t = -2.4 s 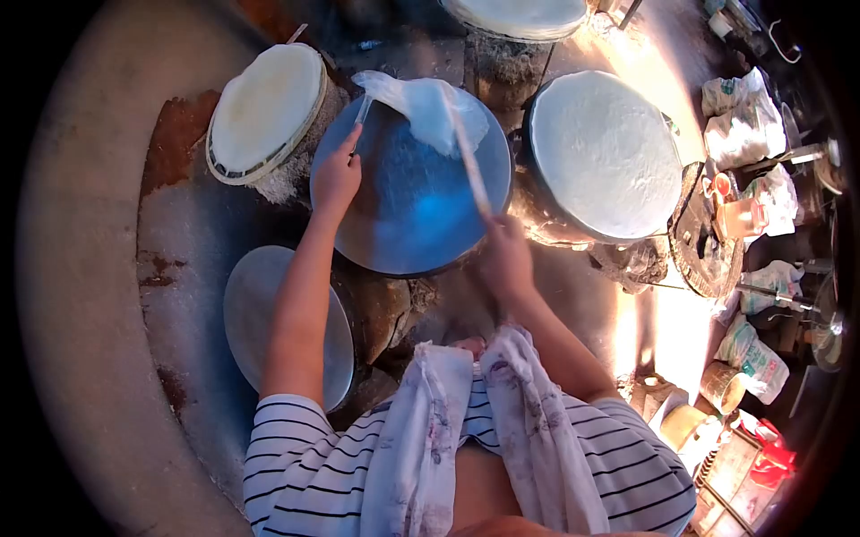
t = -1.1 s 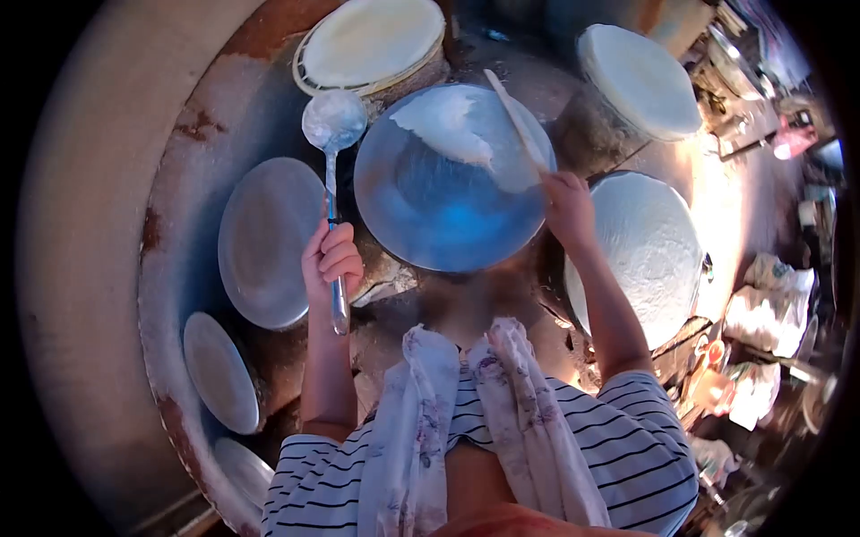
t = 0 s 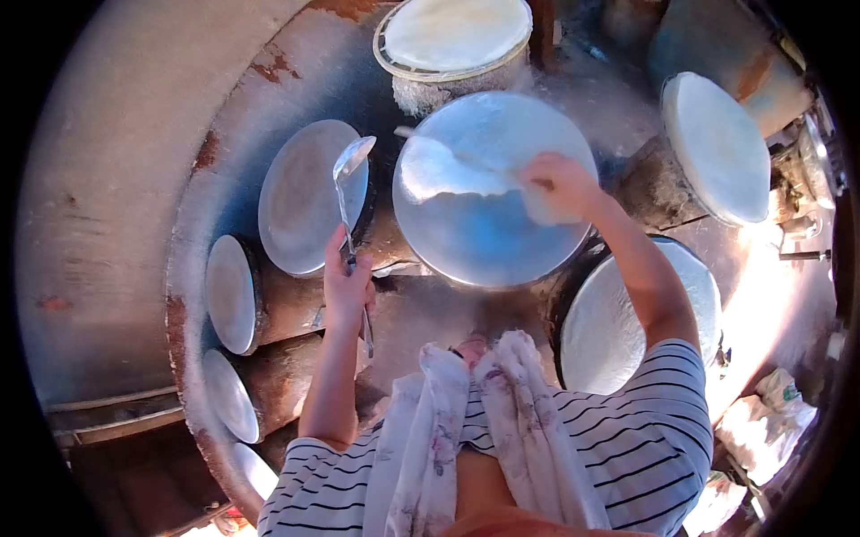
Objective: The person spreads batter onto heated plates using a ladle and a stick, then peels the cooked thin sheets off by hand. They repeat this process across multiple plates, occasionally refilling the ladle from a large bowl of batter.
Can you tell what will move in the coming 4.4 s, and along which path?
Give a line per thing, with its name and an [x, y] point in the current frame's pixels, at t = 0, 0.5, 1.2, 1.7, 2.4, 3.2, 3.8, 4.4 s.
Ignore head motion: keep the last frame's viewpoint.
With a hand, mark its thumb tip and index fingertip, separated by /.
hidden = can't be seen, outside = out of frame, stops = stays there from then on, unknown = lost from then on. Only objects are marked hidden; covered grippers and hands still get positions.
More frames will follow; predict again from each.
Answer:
metal ladle: [347, 228] [336, 268] [323, 266] [232, 281] [262, 274] [415, 256] [409, 251] [437, 300]
flat wooden spreading stick: [484, 164] [504, 207] [556, 281] [408, 280] [480, 322] [576, 283] [567, 267] [475, 289]
left hand: [366, 257]/[343, 228] [356, 293]/[337, 262] [330, 310]/[317, 263] [240, 306]/[234, 264] [271, 302]/[265, 260] [421, 299]/[420, 243] [415, 235]/[395, 252] [444, 294]/[431, 305]
right hand: [541, 186]/[528, 178] [583, 212]/[572, 202] [590, 337]/[581, 317] [395, 314]/[408, 303] [474, 359]/[484, 343] [554, 342]/[571, 316] [558, 326]/[563, 303] [477, 345]/[483, 322]

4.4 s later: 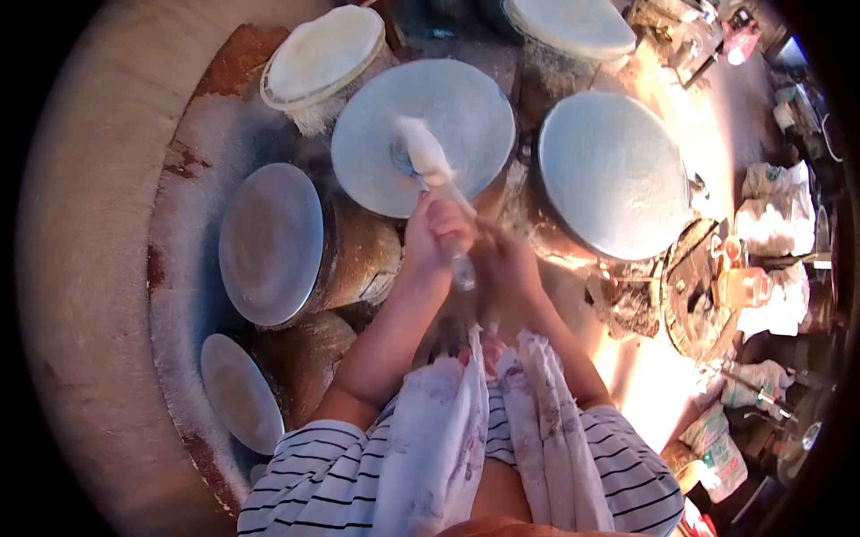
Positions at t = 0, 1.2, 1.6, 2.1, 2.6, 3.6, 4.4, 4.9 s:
metal ladle: [431, 199] [251, 230] [237, 235] [216, 259] [209, 277] [235, 337] [277, 328] [280, 342]
flat wooden spreading stick: [457, 197] [303, 221] [277, 224] [282, 219] [251, 229] [240, 242] [246, 251] [249, 252]
left hand: [435, 191]/[430, 206] [251, 228]/[252, 220] [243, 243]/[236, 225] [226, 274]/[216, 256] [220, 288]/[207, 272] [254, 345]/[234, 339] [299, 348]/[273, 332] [306, 368]/[282, 354]
right hand: [492, 246]/[482, 222] [327, 267]/[317, 244] [302, 258]/[294, 244] [312, 257]/[300, 244] [286, 247]/[274, 241] [274, 216]/[263, 223] [274, 207]/[263, 219] [271, 215]/[261, 224]

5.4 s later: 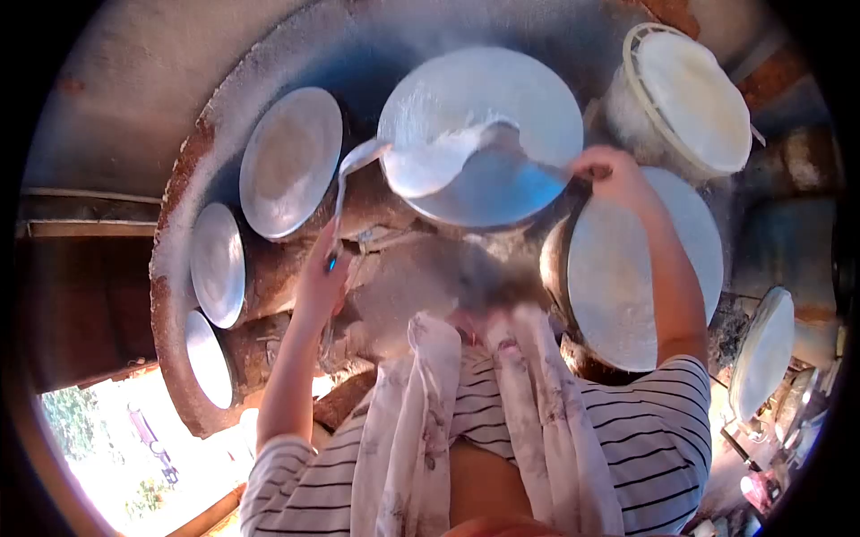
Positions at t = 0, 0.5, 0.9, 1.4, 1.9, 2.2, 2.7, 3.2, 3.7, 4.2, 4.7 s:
metal ladle: [336, 231] [268, 194] [215, 225] [240, 224] [313, 190] [360, 173] [465, 147] [406, 156] [434, 199] [259, 181] [274, 165]
flat wooden spreading stick: [500, 157] [382, 196] [407, 241] [461, 253] [518, 235] [525, 233] [539, 195] [557, 193] [470, 198] [469, 207] [321, 179]
left hand: [346, 260]/[336, 222] [279, 222]/[268, 170] [224, 257]/[218, 214] [248, 259]/[242, 214] [316, 228]/[313, 179] [364, 212]/[361, 160] [455, 180]/[460, 139] [417, 132]/[403, 149] [444, 184]/[434, 200] [257, 164]/[246, 185] [273, 163]/[281, 149]
right hand: [592, 185]/[577, 168] [398, 244]/[407, 225] [397, 267]/[413, 254] [451, 293]/[465, 275] [522, 287]/[524, 270] [531, 297]/[536, 280] [535, 239]/[542, 214] [557, 242]/[557, 216] [467, 252]/[475, 233] [474, 238]/[480, 217] [325, 218]/[329, 198]

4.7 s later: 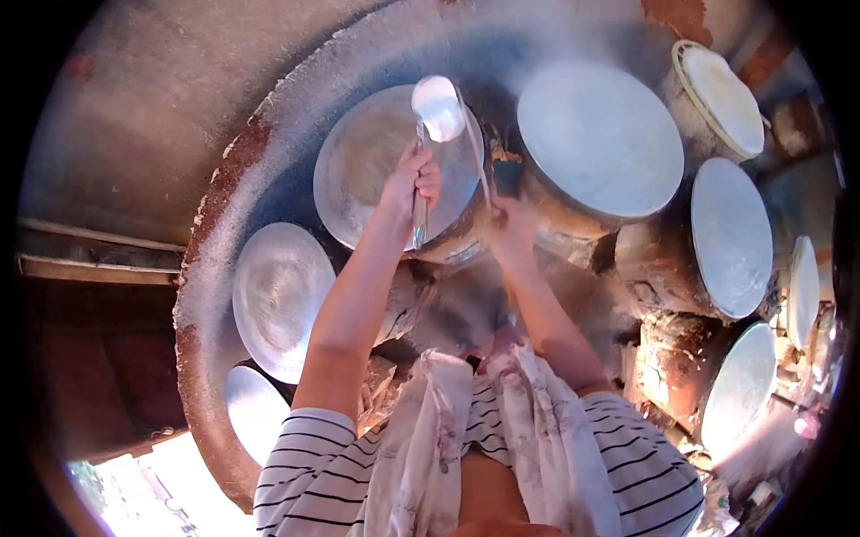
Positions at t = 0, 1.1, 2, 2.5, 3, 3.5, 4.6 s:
metal ladle: [421, 154] [342, 152] [260, 207] [275, 216] [263, 231] [263, 230] [282, 159]
flat wooden spreading stick: [482, 175] [450, 138] [395, 124] [391, 97] [384, 141] [360, 135] [455, 175]
left hand: [428, 150]/[426, 137] [347, 163]/[342, 138] [270, 219]/[260, 202] [292, 223]/[271, 213] [281, 237]/[260, 230] [282, 231]/[261, 230] [309, 174]/[279, 154]
right hand: [491, 220]/[493, 196] [468, 183]/[457, 165] [437, 141]/[421, 136] [437, 101]/[420, 104] [428, 123]/[412, 129] [418, 117]/[401, 124] [506, 161]/[492, 165]

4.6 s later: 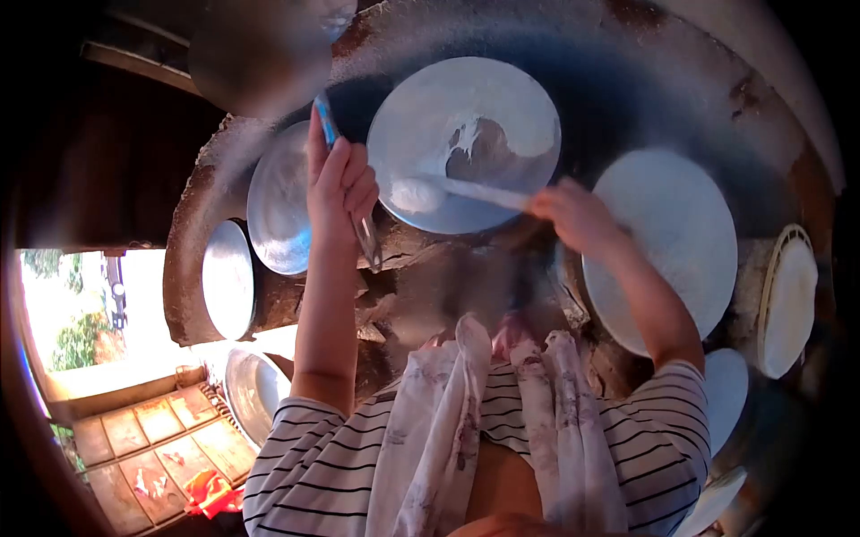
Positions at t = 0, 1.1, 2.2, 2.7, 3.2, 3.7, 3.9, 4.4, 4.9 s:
metal ladle: [322, 114] [199, 256] [347, 143] [390, 148] [387, 179] [419, 217] [385, 227] [216, 421] [272, 393]
flat wooden spreading stick: [500, 197] [431, 273] [540, 161] [532, 194] [520, 168] [457, 213] [508, 201] [276, 387] [270, 378]
left hand: [339, 144]/[325, 104] [218, 277]/[196, 245] [367, 190]/[343, 139] [390, 137]/[388, 136] [389, 158]/[384, 174] [433, 204]/[425, 221] [379, 213]/[369, 241] [218, 423]/[223, 435] [274, 394]/[269, 390]
right hand: [554, 219]/[540, 213] [431, 306]/[447, 289] [559, 195]/[558, 173] [542, 249]/[544, 221] [543, 205]/[536, 184] [469, 258]/[469, 237] [510, 264]/[512, 242] [298, 390]/[293, 382] [277, 382]/[277, 377]

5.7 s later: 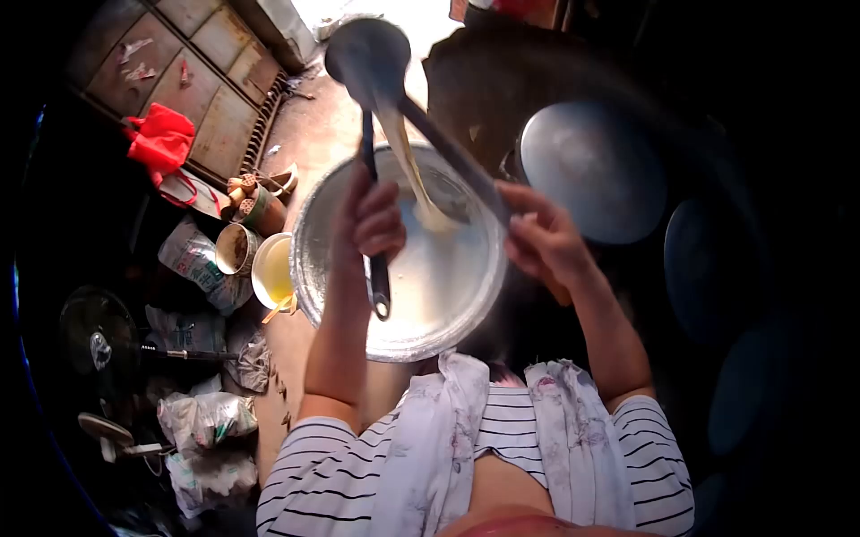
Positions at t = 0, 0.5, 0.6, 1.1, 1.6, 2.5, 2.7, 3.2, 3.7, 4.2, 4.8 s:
metal ladle: [370, 161] [355, 221] [342, 216] [283, 199] [423, 219] [734, 314] [738, 284] [736, 254] [726, 229] [723, 208] [746, 258]
flat wooden spreading stick: [470, 172] [434, 230] [429, 223] [379, 160] [508, 278] [709, 362] [728, 338] [741, 342] [744, 301] [738, 308] [742, 299]
left hand: [362, 162]/[356, 203] [354, 212]/[339, 237] [338, 207]/[323, 236] [277, 201]/[263, 234] [421, 208]/[399, 225] [731, 324]/[738, 307] [731, 286]/[746, 281] [733, 257]/[745, 251] [721, 240]/[730, 226] [719, 202]/[724, 211] [743, 261]/[750, 249]
right hand: [515, 220]/[498, 187] [467, 273]/[459, 249] [472, 262]/[460, 236] [463, 247]/[443, 211] [529, 324]/[522, 307] [692, 373]/[702, 367] [707, 350]/[722, 346] [717, 355]/[726, 347] [724, 326]/[732, 315] [719, 336]/[727, 327] [741, 325]/[745, 311]

